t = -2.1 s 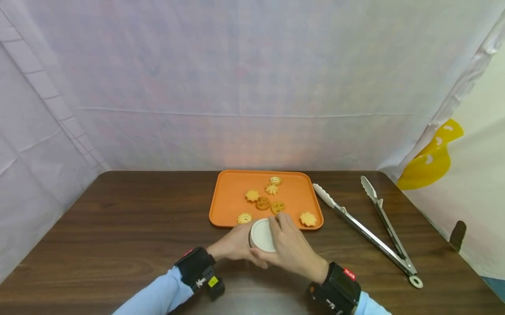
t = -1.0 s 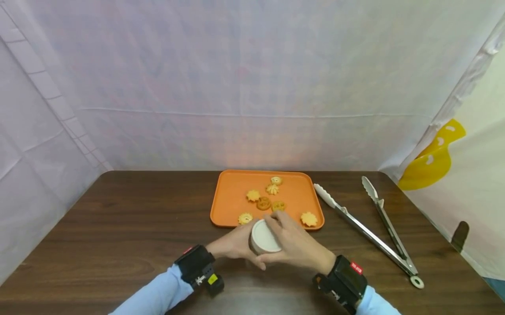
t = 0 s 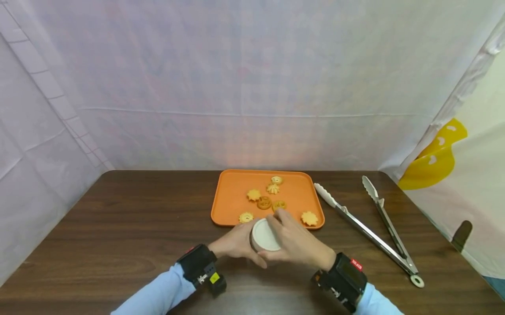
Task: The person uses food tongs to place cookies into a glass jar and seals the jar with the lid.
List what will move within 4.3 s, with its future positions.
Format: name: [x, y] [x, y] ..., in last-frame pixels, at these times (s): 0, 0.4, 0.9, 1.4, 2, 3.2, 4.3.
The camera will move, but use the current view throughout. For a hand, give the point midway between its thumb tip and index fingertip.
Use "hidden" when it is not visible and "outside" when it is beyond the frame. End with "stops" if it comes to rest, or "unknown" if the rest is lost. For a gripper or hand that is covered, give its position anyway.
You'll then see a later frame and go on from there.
white round jar lid: [267, 235] [267, 237] [264, 236] [265, 236] [264, 236] [269, 235] [312, 245]
clear glass jar: hidden hidden hidden hidden hidden [266, 254] [270, 245]
right hand: [259, 236] [257, 239] [261, 236] [260, 238] [254, 232] [262, 233] [303, 243]

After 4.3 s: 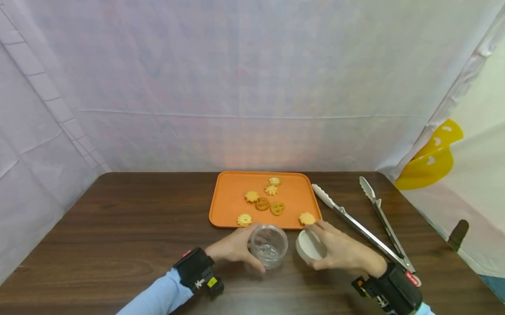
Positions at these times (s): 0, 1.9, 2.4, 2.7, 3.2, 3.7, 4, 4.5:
white round jar lid: [310, 246] [311, 257] stops
metal food tongs: [376, 233] [366, 223] [375, 219] [381, 217] [376, 201] [368, 202] [367, 217] [369, 222]
right hand: [301, 244] [361, 220] unknown

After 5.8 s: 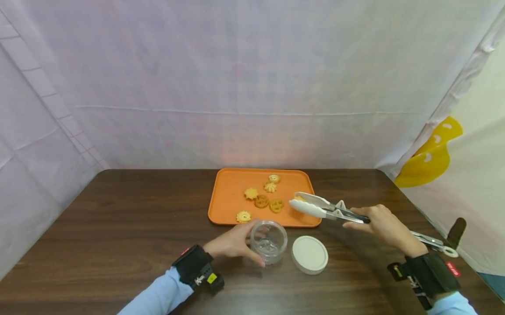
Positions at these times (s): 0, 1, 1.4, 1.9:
metal food tongs: [359, 220] [331, 234] stops
pale flower-shaped cookie: [300, 200] [269, 226] [266, 226] [265, 247]
right hand: [343, 218] [324, 234] [320, 234] [319, 234]

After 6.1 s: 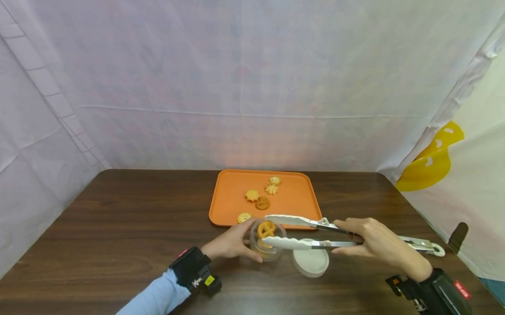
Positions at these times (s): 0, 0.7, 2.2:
metal food tongs: [339, 237] [337, 237] [315, 215]
golden pretzel-shaped cookie: [266, 230] [272, 243] [272, 243]
right hand: [327, 238] [327, 238] [304, 215]

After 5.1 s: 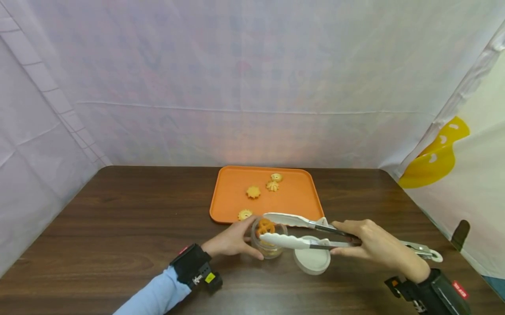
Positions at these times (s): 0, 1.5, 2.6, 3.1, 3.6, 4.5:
metal food tongs: hidden [333, 215] [305, 203] [304, 205] [315, 208] [342, 221]
golden flower-shaped cookie: [253, 192] [253, 192] [253, 192] [253, 190] [261, 192] [273, 199]

